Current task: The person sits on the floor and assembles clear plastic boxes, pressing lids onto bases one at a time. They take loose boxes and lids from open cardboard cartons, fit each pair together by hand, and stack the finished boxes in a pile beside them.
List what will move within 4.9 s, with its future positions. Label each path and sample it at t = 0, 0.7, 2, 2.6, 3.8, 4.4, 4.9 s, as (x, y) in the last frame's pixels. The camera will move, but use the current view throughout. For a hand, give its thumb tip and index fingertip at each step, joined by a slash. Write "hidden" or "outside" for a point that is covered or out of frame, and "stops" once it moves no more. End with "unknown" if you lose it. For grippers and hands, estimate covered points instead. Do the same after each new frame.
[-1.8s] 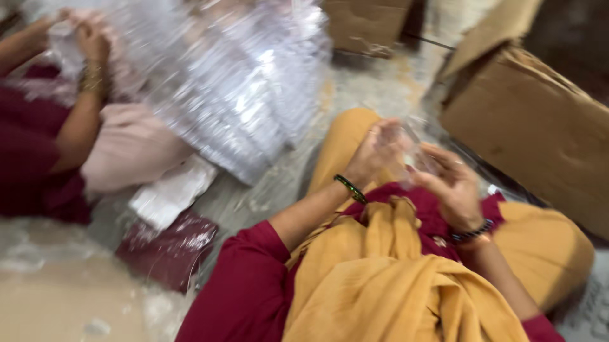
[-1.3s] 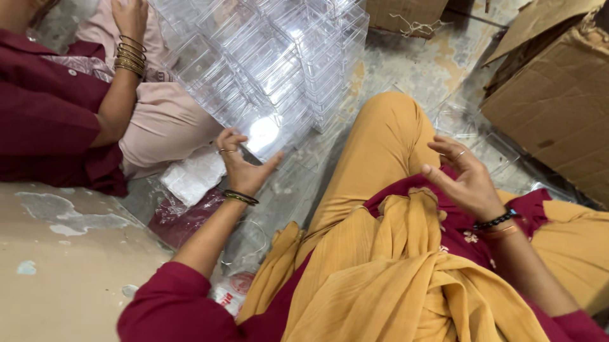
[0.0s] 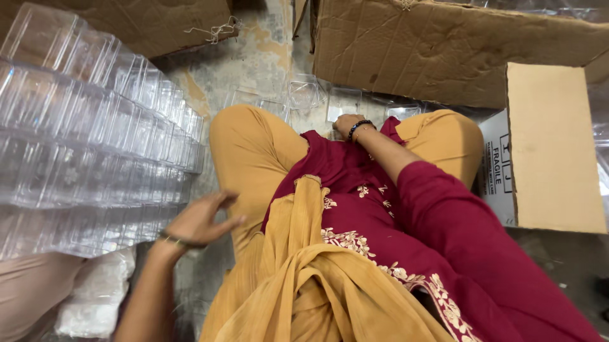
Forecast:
clear plastic box base: hidden hidden (301, 98) (316, 118) (320, 135) (302, 128) (292, 112)
clear plastic lid: (343, 106) (345, 111) (365, 90) (336, 124) (333, 134) (308, 128) (297, 112)
left hand: (243, 219)/(234, 194) (324, 125)/(335, 114) (318, 92)/(295, 67) (323, 116)/(315, 90) (333, 162)/(313, 96) (315, 129)/(294, 90) (293, 92)/(285, 83)
right hand: (340, 135)/(330, 127) (341, 138)/(340, 127) (376, 78)/(376, 72) (335, 129)/(342, 98) (338, 173)/(337, 120) (325, 151)/(321, 108) (330, 127)/(321, 108)

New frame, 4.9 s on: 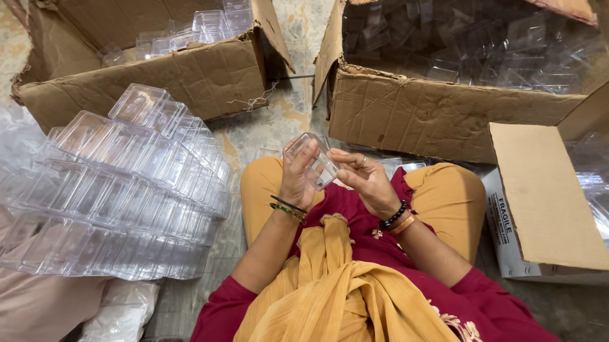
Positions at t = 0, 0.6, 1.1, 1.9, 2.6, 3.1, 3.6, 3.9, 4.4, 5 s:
clear plastic box base: (310, 161) (308, 179) (253, 225) hidden hidden hidden hidden hidden hidden hidden
clear plastic lid: (314, 161) (310, 179) (256, 223) hidden hidden hidden hidden hidden hidden hidden
large torn cardboard carton: (462, 76) (462, 76) (462, 76) (462, 76) (452, 91) (444, 90) (450, 72) (459, 78) (437, 53) (424, 91)
left hand: (312, 145)/(305, 140) (282, 154)/(289, 153) (234, 228)/(227, 209) (162, 310)/(144, 299) (386, 88)/(406, 64) (385, 72)/(405, 47) (380, 86)/(400, 60) (374, 95)/(376, 65) (332, 61)/(329, 29) (328, 104)/(324, 79)
right hand: (341, 173)/(334, 159) (321, 202)/(322, 168) (293, 226)/(275, 205) (425, 163)/(435, 158) (405, 172)/(423, 165) (413, 151)/(447, 151) (378, 149)/(388, 137) (428, 98)/(456, 60) (376, 61)/(395, 39) (379, 109)/(395, 89)

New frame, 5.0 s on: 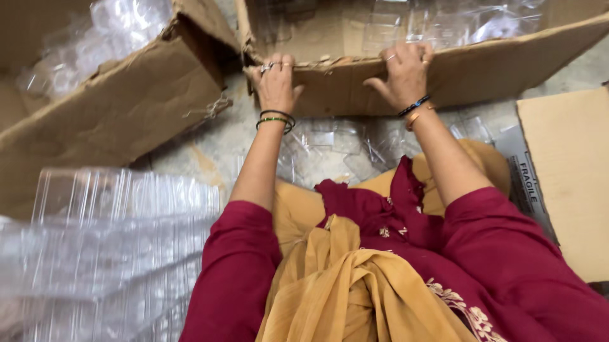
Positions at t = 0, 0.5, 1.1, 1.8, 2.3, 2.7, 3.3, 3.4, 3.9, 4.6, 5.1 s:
clear plastic box base: hidden (255, 166) (265, 147) (284, 240) (316, 179) (310, 192) (327, 214) (327, 216) (326, 217) (328, 234) (317, 224)
clear plastic lid: hidden hidden hidden (303, 166) (376, 127) (325, 184) (341, 213) (343, 214) (333, 216) (335, 233) (321, 225)
left hand: (302, 86)/(290, 58) (267, 161)/(234, 157) (290, 155)/(259, 141) (295, 244)/(292, 216) (287, 173)/(316, 154) (287, 183)/(304, 153) (314, 234)/(307, 169) (321, 236)/(311, 171) (308, 202)/(321, 181) (321, 257)/(305, 184) (312, 221)/(295, 183)
right hand: (365, 82)/(381, 54) (277, 161)/(261, 135) (380, 150)/(376, 148) (298, 172)/(295, 170) (373, 135)/(376, 130) (332, 197)/(335, 162) (342, 229)/(347, 185) (346, 231)/(350, 187) (349, 250)/(337, 208) (350, 248)/(340, 204) (340, 240)/(324, 200)

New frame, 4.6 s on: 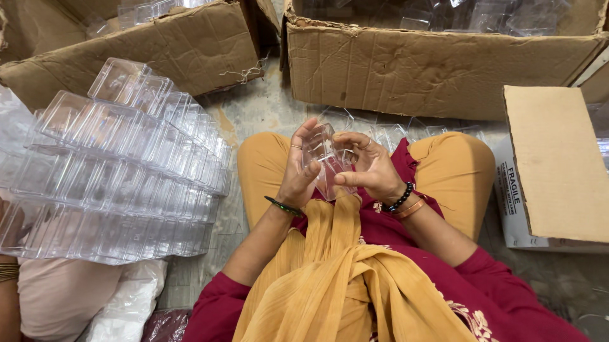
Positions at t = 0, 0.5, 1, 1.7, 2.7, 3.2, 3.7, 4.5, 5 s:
clear plastic box base: (324, 161) (315, 156) (319, 159) (276, 211) (51, 231) hidden hidden hidden hidden
clear plastic lid: (329, 161) (319, 158) (322, 160) (280, 210) (51, 229) hidden hidden hidden hidden
left hand: (314, 166)/(312, 119) (312, 146)/(304, 122) (319, 143)/(308, 126) (276, 214)/(253, 196) (80, 255)/(81, 264) (168, 279)/(154, 296) (219, 278)/(199, 266) (238, 279)/(222, 266) (285, 189)/(278, 179)
right hand: (339, 180)/(339, 140) (332, 170)/(326, 139) (340, 168)/(335, 144) (309, 230)/(286, 189) (513, 325)/(431, 305) (350, 247)/(322, 219) (416, 223)/(397, 233) (439, 285)/(403, 296) (353, 154)/(356, 142)

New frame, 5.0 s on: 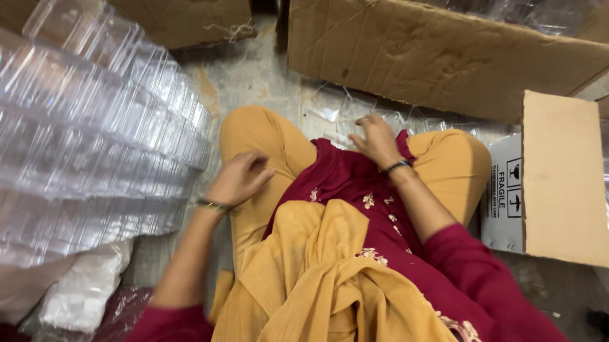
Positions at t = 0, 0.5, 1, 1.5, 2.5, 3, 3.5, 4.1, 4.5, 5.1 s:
clear plastic box base: hidden hidden (346, 119) (321, 123) (335, 156) (330, 150) (307, 159) (157, 251) (153, 257) (152, 246)
clear plastic lid: (358, 128) (405, 148) (430, 153) (338, 119) (343, 158) (338, 152) (310, 159) (156, 249) (153, 255) (152, 244)
left hand: (271, 173)/(263, 160) (327, 111)/(327, 102) (355, 117)/(344, 108) (298, 98)/(312, 97) (323, 148)/(327, 122) (332, 171)/(316, 119) (306, 170)/(293, 143) (157, 252)/(163, 253) (152, 261)/(143, 279) (290, 164)/(284, 151)
right hand: (346, 139)/(351, 127) (413, 144)/(416, 129) (406, 172)/(434, 148) (343, 127)/(343, 107) (332, 178)/(343, 139) (339, 181)/(340, 140) (339, 165)/(338, 142) (328, 167)/(327, 151) (380, 134)/(388, 125) (376, 127)/(378, 118)

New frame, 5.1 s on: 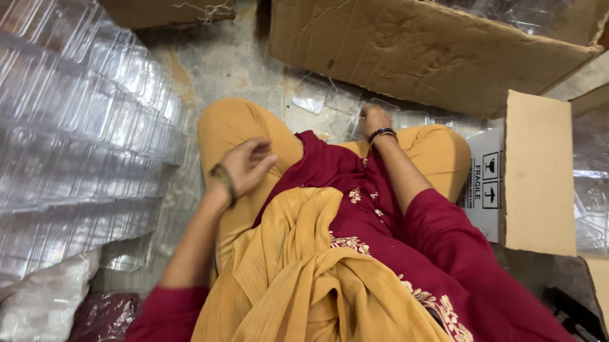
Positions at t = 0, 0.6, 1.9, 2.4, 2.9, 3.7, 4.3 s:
large torn cardboard carton: (433, 49) (433, 49) (433, 49) (396, 36) (418, 35) (423, 21) (422, 34)
clear plastic lid: (373, 114) (316, 147) hidden hidden hidden hidden hidden
clear plastic lid: hidden hidden (412, 126) (431, 131) (393, 125) (371, 96) hidden
left hand: (274, 159)/(267, 145) (314, 153)/(308, 115) (332, 95)/(332, 48) (363, 14)/outside (366, 6)/outside (371, 8)/outside (365, 15)/outside
right hand: (358, 119)/(359, 110) (322, 141)/(321, 135) (427, 125)/(455, 130) (425, 124)/(454, 126) (381, 117)/(407, 107) (370, 107)/(378, 96) (361, 86)/(394, 74)

